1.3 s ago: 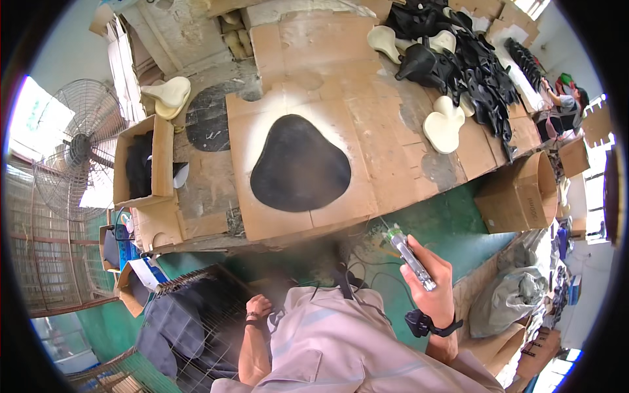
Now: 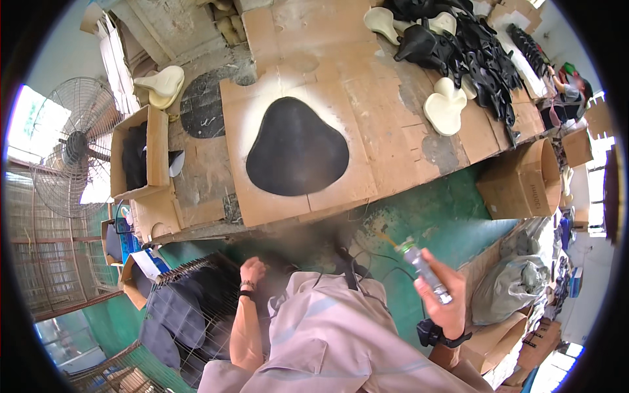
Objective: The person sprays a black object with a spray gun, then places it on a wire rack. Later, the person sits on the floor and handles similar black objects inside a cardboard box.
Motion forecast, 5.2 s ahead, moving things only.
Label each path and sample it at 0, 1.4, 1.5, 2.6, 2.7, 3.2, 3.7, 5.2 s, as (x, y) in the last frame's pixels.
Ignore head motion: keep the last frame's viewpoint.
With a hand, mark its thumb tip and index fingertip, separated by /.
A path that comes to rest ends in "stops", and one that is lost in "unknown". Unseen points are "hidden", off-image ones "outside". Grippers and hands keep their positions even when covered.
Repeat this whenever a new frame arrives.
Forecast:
metal spray gun: (425, 271) (429, 277) (431, 277) (286, 267) (266, 274) (232, 287) (276, 279) (451, 245)
black saddle cover: (297, 150) (298, 149) (299, 148) (142, 363) (153, 381) (207, 381) (199, 376) (199, 376)
left hand: (258, 263)/(258, 258) (266, 183)/(259, 179) (267, 180)/(261, 176) (163, 376)/(160, 370) outside/(166, 388) outside (213, 378)/(221, 381) (267, 284)/(264, 280)
right hand: (419, 283)/(426, 253) (423, 290)/(432, 260) (424, 289)/(433, 259) (295, 281)/(282, 263) (275, 286)/(261, 268) (241, 295)/(228, 282) (285, 293)/(266, 269) (445, 255)/(448, 227)

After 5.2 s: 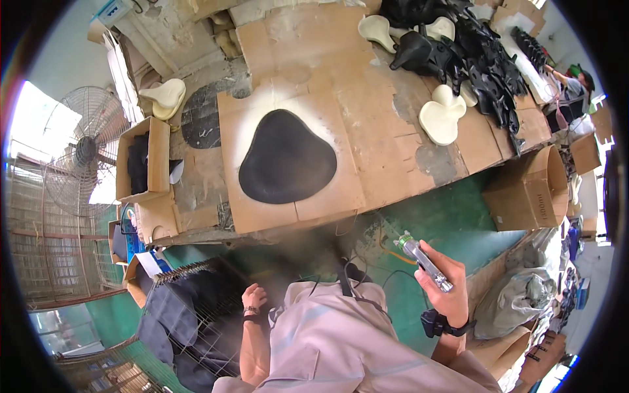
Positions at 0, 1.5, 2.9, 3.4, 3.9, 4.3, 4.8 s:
metal spray gun: (425, 263) (385, 259) (391, 281) (417, 290) (406, 278) (399, 267) (340, 265)
black saddle cover: (286, 161) (286, 161) (286, 161) (284, 162) (282, 160) (260, 102) (162, 291)
left hand: (259, 289)/(257, 285) (261, 291)/(262, 286) (257, 197)/(250, 193) (253, 194)/(249, 187) (252, 181)/(254, 184) (212, 117)/(211, 109) (155, 327)/(135, 304)
right hand: (418, 273)/(422, 244) (383, 272)/(384, 238) (384, 297)/(388, 268) (410, 300)/(422, 271) (400, 287)/(406, 261) (391, 278)/(393, 252) (348, 275)/(331, 257)

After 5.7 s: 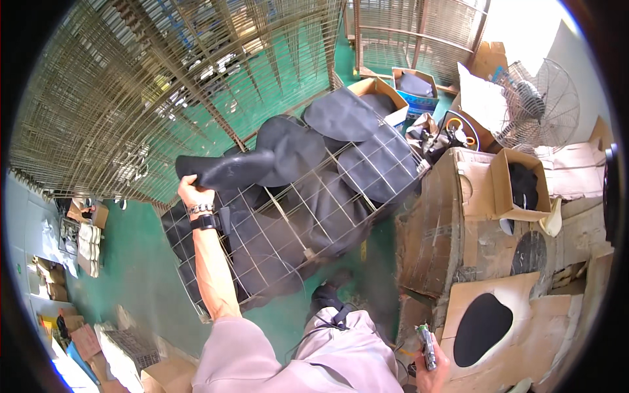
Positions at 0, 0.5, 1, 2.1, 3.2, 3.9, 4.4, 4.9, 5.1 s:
metal spray gun: (428, 347) (410, 335) (422, 369) outside outside outside outside outside outside
black saddle cover: (228, 170) (228, 187) stops
left hand: (190, 177)/(192, 173) (207, 214)/(211, 211) (260, 212)/(250, 203) (357, 278)/(357, 280) (380, 272)/(381, 268) (363, 267)/(363, 269) (385, 274)/(385, 270) (375, 272)/(374, 274) (379, 274)/(378, 277)
right hand: (423, 358)/(431, 335) (402, 344)/(413, 325) (411, 375)/(431, 363) outside outside outside outside outside outside

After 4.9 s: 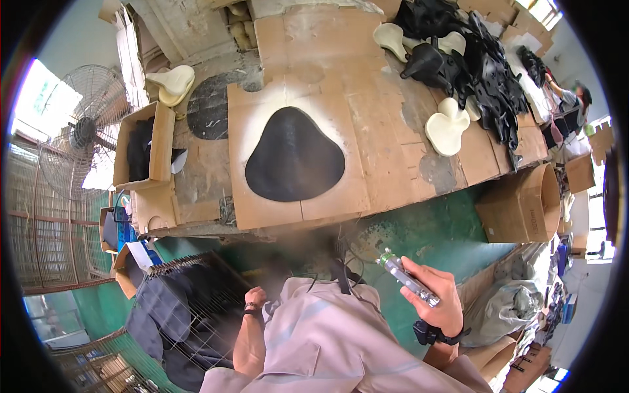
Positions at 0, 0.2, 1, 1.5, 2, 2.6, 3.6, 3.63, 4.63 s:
metal spray gun: (408, 279) (408, 260) (417, 284) (425, 274) (411, 248) (327, 292) (258, 357) (259, 358) (338, 317)
black saddle cover: (294, 158) (294, 158) (294, 158) (290, 159) (242, 124) outside outside outside hidden
left hand: (261, 288)/(264, 288) (260, 285)/(264, 284) (261, 194)/(255, 189) (257, 174)/(256, 180) (172, 198)/(173, 172) outside outside outside (265, 324)/(260, 316)
right hand: (405, 289)/(407, 256) (403, 275)/(410, 241) (408, 300)/(415, 270) (419, 283)/(427, 256) (414, 258)/(409, 232) (337, 292)/(309, 289) (268, 364)/(253, 354) (268, 364)/(253, 354) (345, 327)/(329, 305)

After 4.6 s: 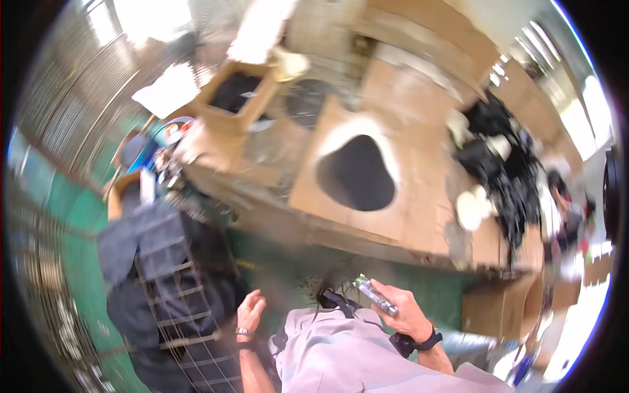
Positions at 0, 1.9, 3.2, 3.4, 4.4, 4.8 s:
metal spray gun: (376, 296) (450, 251) (447, 253) (453, 249) (458, 266) (438, 272)
left hand: (262, 302)/(259, 293) (263, 273)/(263, 278) (267, 280)/(267, 278) (268, 279)/(267, 279) (270, 264)/(271, 265) (296, 216)/(295, 213)
right hand: (378, 308)/(376, 281) (444, 258)/(454, 239) (441, 263)/(451, 238) (445, 258)/(457, 234) (450, 276)/(461, 250) (432, 286)/(440, 259)

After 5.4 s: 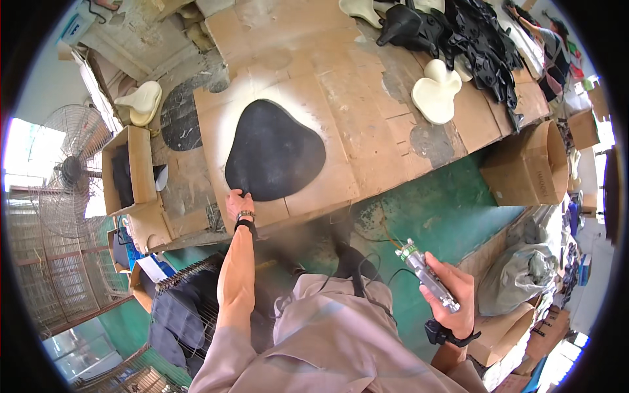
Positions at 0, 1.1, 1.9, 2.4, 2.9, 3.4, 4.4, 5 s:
metal spray gun: (429, 277) (371, 248) (278, 347) (272, 353) (282, 345) (301, 316) (385, 260) (383, 280)
black saddle cover: (273, 153) (179, 253) outside outside outside outside hidden hidden
left hand: (248, 196)/(238, 192) (184, 299)/(182, 288) outside (357, 392)/outside (356, 385)/(355, 390) (299, 351)/(293, 350) (277, 300)/(274, 295) (273, 296)/(271, 292)
right hand: (429, 294)/(426, 256) (383, 255)/(358, 232) (288, 348)/(267, 345) (282, 356)/(265, 351) (294, 349)/(274, 343) (316, 318)/(289, 309) (385, 273)/(379, 239) (385, 294)/(377, 262)

